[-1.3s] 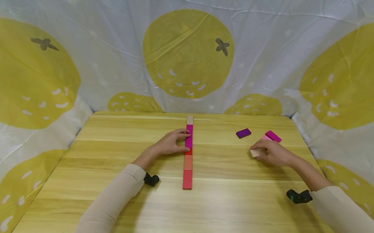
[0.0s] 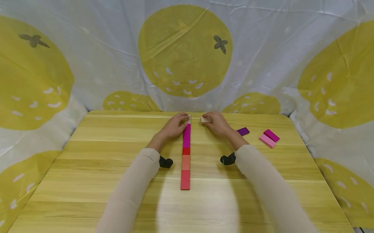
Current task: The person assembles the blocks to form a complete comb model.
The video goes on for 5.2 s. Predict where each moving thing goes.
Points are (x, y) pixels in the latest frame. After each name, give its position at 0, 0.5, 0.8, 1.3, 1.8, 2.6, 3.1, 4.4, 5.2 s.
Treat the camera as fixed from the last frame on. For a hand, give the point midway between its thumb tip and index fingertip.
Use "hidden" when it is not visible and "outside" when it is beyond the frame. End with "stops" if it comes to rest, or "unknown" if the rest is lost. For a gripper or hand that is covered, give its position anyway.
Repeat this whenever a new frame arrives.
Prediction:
natural wood block: (206, 119) (198, 118) stops
dark purple block: (243, 131) (243, 131) (243, 131) (243, 131) (243, 131) (243, 131) (243, 131) (240, 133) (218, 126)
right hand: (200, 120) (194, 117) (199, 116) (197, 116) (195, 116) (209, 116) (224, 122) (233, 135) (212, 126)

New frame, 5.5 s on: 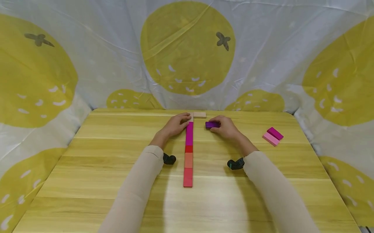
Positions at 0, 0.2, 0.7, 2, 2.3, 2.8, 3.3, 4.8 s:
dark purple block: (213, 125) (208, 125) (200, 123) stops
right hand: (206, 125) (201, 125) (195, 123) (199, 122) (199, 122) (208, 122) (226, 125) (265, 133)

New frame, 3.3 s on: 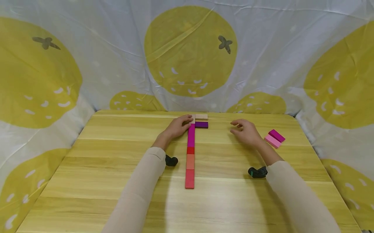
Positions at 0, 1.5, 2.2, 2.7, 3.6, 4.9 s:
light pink block: (273, 141) (272, 141) (271, 140) (262, 138) (236, 133) (214, 134)
left hand: (188, 122) (188, 122) (188, 122) (188, 122) (190, 128) (189, 135)
right hand: (228, 127) (266, 135) (265, 139) (256, 137) (229, 133) (207, 134)

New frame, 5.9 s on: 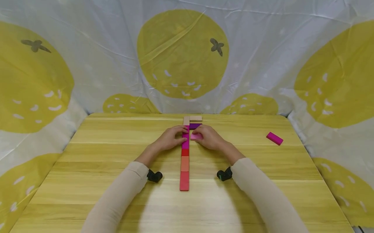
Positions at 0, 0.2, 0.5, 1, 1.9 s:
right hand: (190, 137) (189, 137) (188, 137) (188, 137) (206, 132)

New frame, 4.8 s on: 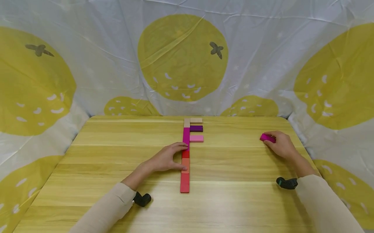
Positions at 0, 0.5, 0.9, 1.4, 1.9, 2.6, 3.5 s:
magenta block: (268, 138) (256, 138) (247, 141) (236, 142) (223, 142) (204, 147) (198, 148)
right hand: (262, 137) (249, 138) (241, 142) (229, 142) (216, 143) (196, 148) (195, 148)

